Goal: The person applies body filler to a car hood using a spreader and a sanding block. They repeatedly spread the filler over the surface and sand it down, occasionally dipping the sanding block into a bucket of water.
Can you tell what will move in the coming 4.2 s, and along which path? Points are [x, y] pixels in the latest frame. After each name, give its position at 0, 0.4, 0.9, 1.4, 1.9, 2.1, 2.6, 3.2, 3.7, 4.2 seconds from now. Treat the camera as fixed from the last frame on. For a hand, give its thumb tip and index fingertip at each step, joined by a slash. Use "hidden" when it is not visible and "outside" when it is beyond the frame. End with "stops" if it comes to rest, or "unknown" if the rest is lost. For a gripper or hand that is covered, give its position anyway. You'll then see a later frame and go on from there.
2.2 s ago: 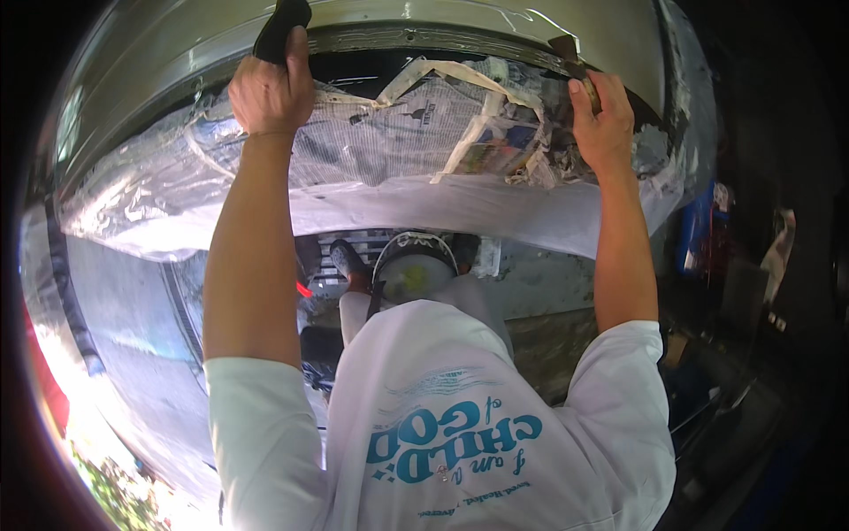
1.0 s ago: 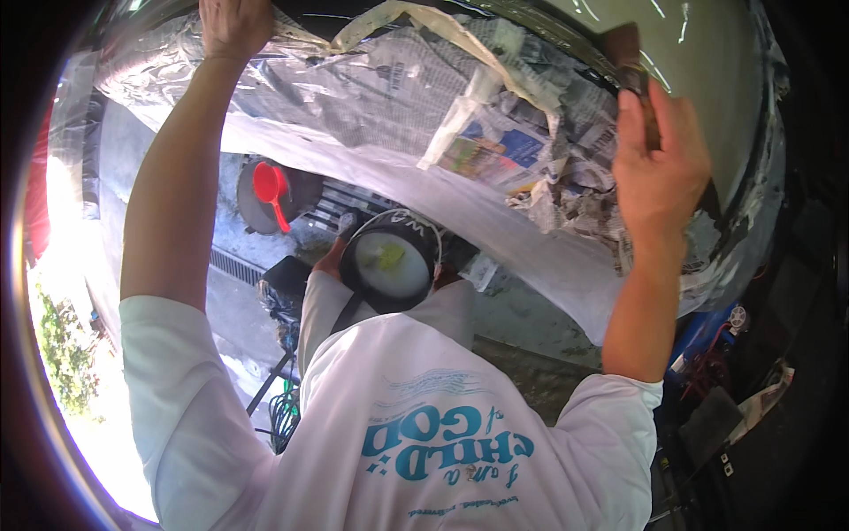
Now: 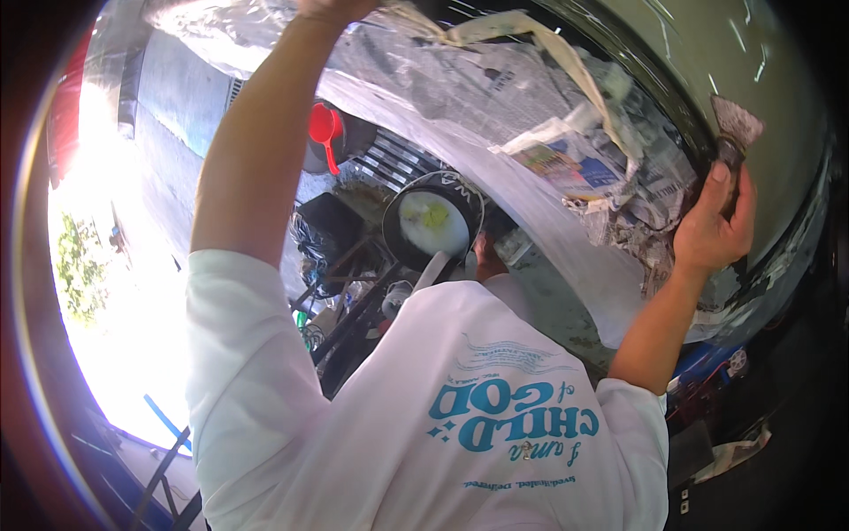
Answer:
wooden-handled metal putty knife: [732, 143] [735, 144] [735, 142] [733, 138] [737, 138] [739, 141] [759, 151] [735, 211] [730, 201] [742, 206]
right hand: [718, 161]/[736, 159] [722, 159]/[738, 161] [722, 155]/[737, 156] [720, 150]/[738, 154] [719, 151]/[736, 154] [727, 154]/[746, 150] [744, 161]/[741, 155] [725, 219]/[738, 210] [717, 204]/[739, 200] [722, 208]/[742, 203]

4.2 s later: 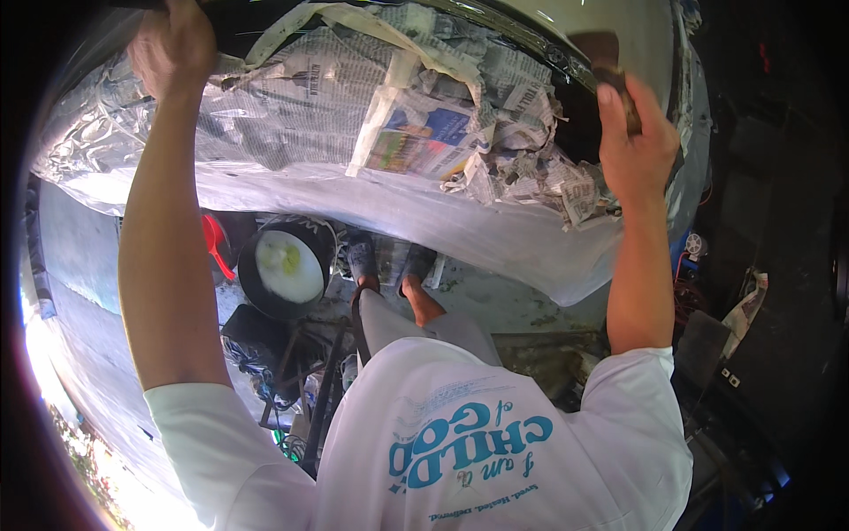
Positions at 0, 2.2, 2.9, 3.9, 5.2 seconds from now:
wooden-handled metal putty knife: [608, 74] [602, 79] [601, 78] [584, 51] [390, 259]
right hand: [589, 89]/[606, 73] [589, 91]/[604, 78] [587, 94]/[602, 80] [569, 65]/[588, 51] [353, 289]/[367, 270]

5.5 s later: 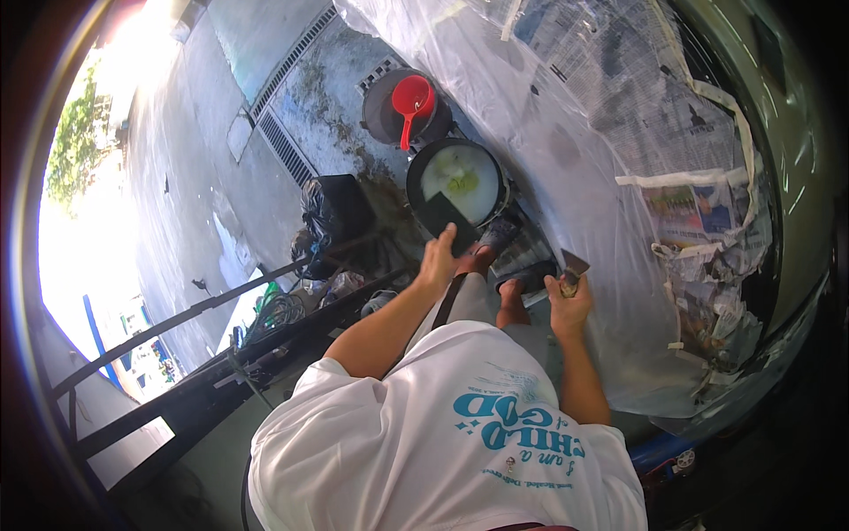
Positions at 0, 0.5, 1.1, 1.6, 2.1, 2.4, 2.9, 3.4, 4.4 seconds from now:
wooden-handled metal putty knife: [570, 277] [548, 277] [478, 163] [472, 184] [499, 192] [516, 204] [557, 261] [652, 326] [778, 257]
flat black rectangular sanding block: [447, 223] [473, 209] [456, 214] [439, 219] [438, 201] [450, 191] [479, 167] [669, 110] [719, 181]
left hand: [448, 226]/[466, 228] [464, 220]/[463, 213] [467, 222]/[464, 222] [437, 220]/[435, 223] [431, 204]/[423, 202] [422, 220]/[419, 209] [464, 177]/[459, 170] [678, 163]/[686, 144] [705, 160]/[745, 141]
right hand: [548, 278]/[561, 281] [539, 282]/[544, 278] [475, 182]/[478, 175] [478, 191]/[479, 181] [498, 204]/[506, 193] [509, 218]/[516, 210] [554, 277]/[563, 271] [641, 335]/[647, 325] [774, 264]/[783, 258]

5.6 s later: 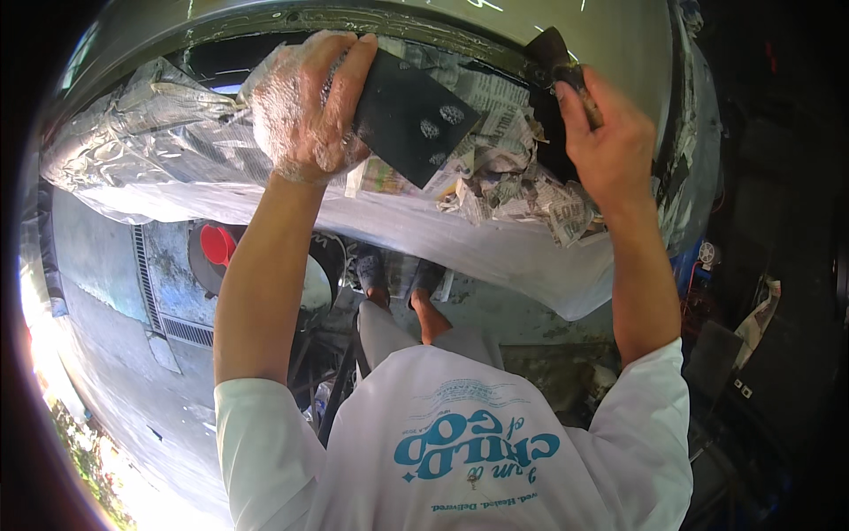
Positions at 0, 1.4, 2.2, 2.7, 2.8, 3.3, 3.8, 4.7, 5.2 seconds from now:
wooden-handled metal putty knife: [565, 73] [540, 47] [531, 49] [527, 42] [528, 43] [525, 39] [533, 45] [538, 54] [528, 41]
flat black rectangular sanding block: [411, 115] [413, 105] [428, 110] [420, 105] [425, 106] [423, 96] [427, 104] stops
left hand: [392, 101]/[375, 35] [385, 76]/[374, 24] [393, 102]/[390, 32] [380, 89]/[379, 29] [381, 93]/[381, 33] [399, 88]/[388, 17] [395, 99]/[387, 37] [386, 92]/[383, 29] [391, 100]/[385, 35]
right hand: [558, 89]/[578, 70] [534, 61]/[552, 44] [516, 59]/[537, 42] [517, 58]/[537, 40] [519, 56]/[537, 40] [514, 55]/[537, 46] [527, 61]/[545, 48] [528, 66]/[549, 56] [519, 57]/[533, 47]

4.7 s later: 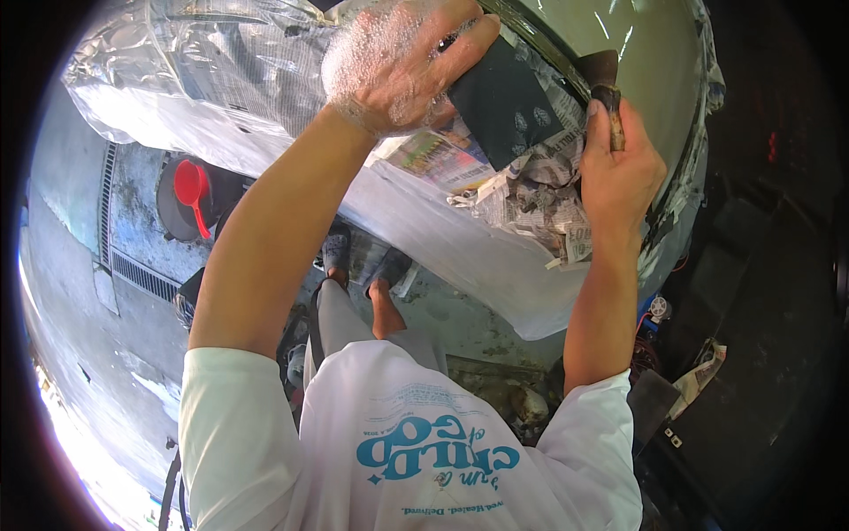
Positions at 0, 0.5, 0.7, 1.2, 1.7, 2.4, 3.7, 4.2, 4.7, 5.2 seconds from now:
wooden-handled metal putty knife: [605, 94] [602, 80] [601, 85] [577, 45] [602, 83] [599, 83] [594, 81] [584, 62] [585, 67] [584, 50]
right hand: [594, 101]/[611, 99] [590, 91]/[602, 87] [589, 90]/[602, 88] [574, 74]/[592, 69] [591, 93]/[609, 87] [590, 92]/[600, 95] [582, 91]/[597, 86] [571, 73]/[588, 73] [568, 74]/[591, 67] [567, 63]/[584, 59]

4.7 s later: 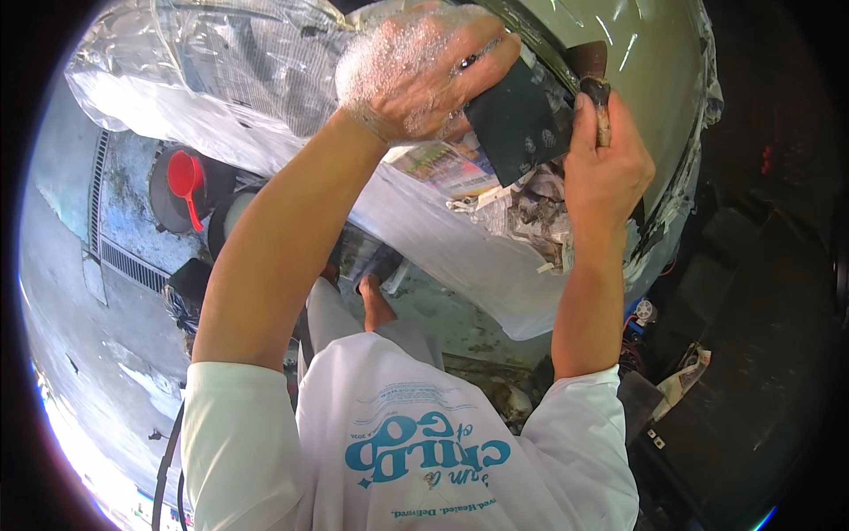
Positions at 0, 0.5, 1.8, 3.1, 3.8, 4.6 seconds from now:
wooden-handled metal putty knife: [594, 89] [594, 72] [619, 271] [616, 279] [629, 156] [628, 154]
flat black rectangular sanding block: [512, 119] [516, 110] [495, 105] [486, 98] [497, 104] [492, 104]
left hand: [471, 91]/[516, 40] [477, 90]/[522, 35] [454, 83]/[497, 32] [444, 86]/[493, 30] [450, 89]/[501, 36] [452, 90]/[496, 34]
right hand: [577, 95]/[599, 89] [577, 84]/[593, 80] [602, 276]/[617, 261] [606, 295]/[604, 279] [618, 164]/[624, 174] [614, 155]/[618, 160]

